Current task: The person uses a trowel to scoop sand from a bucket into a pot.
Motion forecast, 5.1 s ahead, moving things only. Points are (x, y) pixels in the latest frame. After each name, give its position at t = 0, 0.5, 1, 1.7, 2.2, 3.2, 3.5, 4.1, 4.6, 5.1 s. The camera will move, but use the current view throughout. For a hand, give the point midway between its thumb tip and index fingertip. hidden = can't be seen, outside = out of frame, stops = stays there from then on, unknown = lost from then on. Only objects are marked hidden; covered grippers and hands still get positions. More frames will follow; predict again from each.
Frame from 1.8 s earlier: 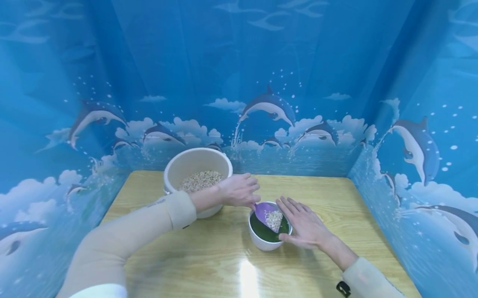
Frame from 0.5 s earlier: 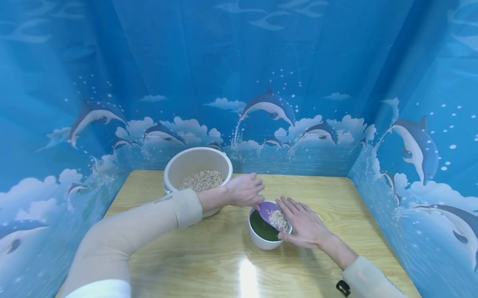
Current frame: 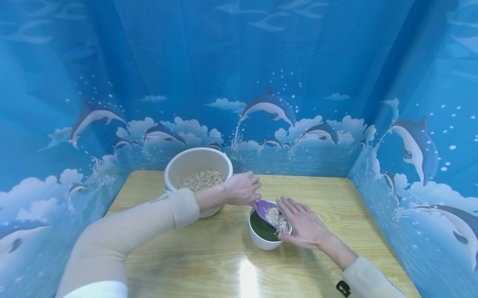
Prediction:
purple plastic trowel: (266, 210) (266, 209) (263, 208) (256, 206) (254, 205) (241, 194) (235, 188) (225, 180) (217, 176) (210, 173)
left hand: (256, 203) (256, 202) (254, 200) (246, 197) (243, 196) (227, 187) (221, 182) (207, 176) (199, 173) (191, 171)
right hand: (276, 218) (277, 218) (276, 217) (277, 218) (277, 218) (277, 217) (276, 217) (277, 217) (275, 216) (263, 207)

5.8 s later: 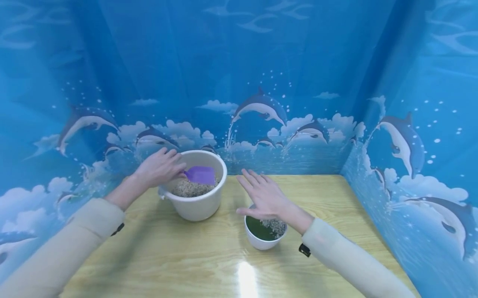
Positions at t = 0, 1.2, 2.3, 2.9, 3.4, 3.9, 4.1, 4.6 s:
left hand: (181, 174) (183, 174) (181, 171) (182, 166) (183, 165) (182, 163) (183, 164) (188, 171)
right hand: (236, 192) (215, 174) stops

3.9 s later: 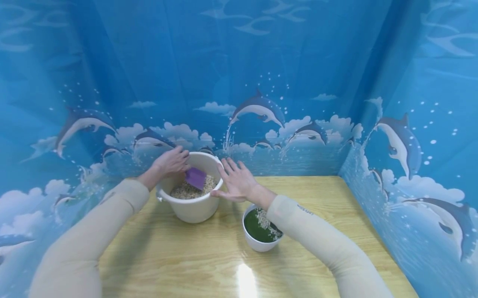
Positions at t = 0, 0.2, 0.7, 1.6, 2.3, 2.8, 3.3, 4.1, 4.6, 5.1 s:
purple plastic trowel: (195, 177) (195, 178) (197, 181) (198, 183) stops
left hand: (180, 165) (181, 165) (186, 172) (189, 177) (189, 178) (189, 183) (190, 184) (193, 187) (193, 184) (190, 183)

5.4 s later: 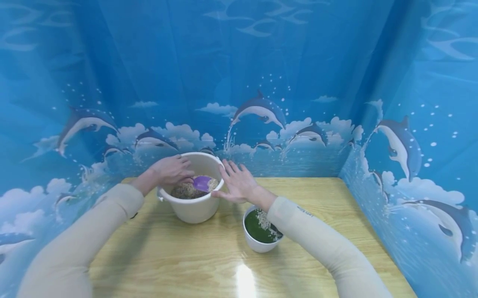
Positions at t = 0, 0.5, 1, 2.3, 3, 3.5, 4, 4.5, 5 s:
purple plastic trowel: (202, 183) (200, 182) (197, 181) (190, 176) (190, 177) (190, 176) (190, 178) (195, 178) (197, 178)
left hand: (190, 181) (186, 180) (183, 178) (174, 176) (174, 176) (174, 177) (173, 178) (179, 179) (181, 180)

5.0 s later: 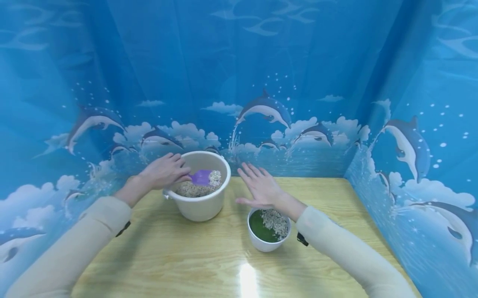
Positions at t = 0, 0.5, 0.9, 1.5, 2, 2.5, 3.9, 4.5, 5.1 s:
purple plastic trowel: (202, 177) (209, 178) (213, 180) (227, 189) (235, 195) (243, 201) (244, 210) stops
left hand: (186, 178) (191, 179) (197, 180) (211, 188) (218, 193) (226, 199) (230, 206) stops
right hand: (236, 184) (247, 193) (257, 199) (267, 209) (270, 216) stops

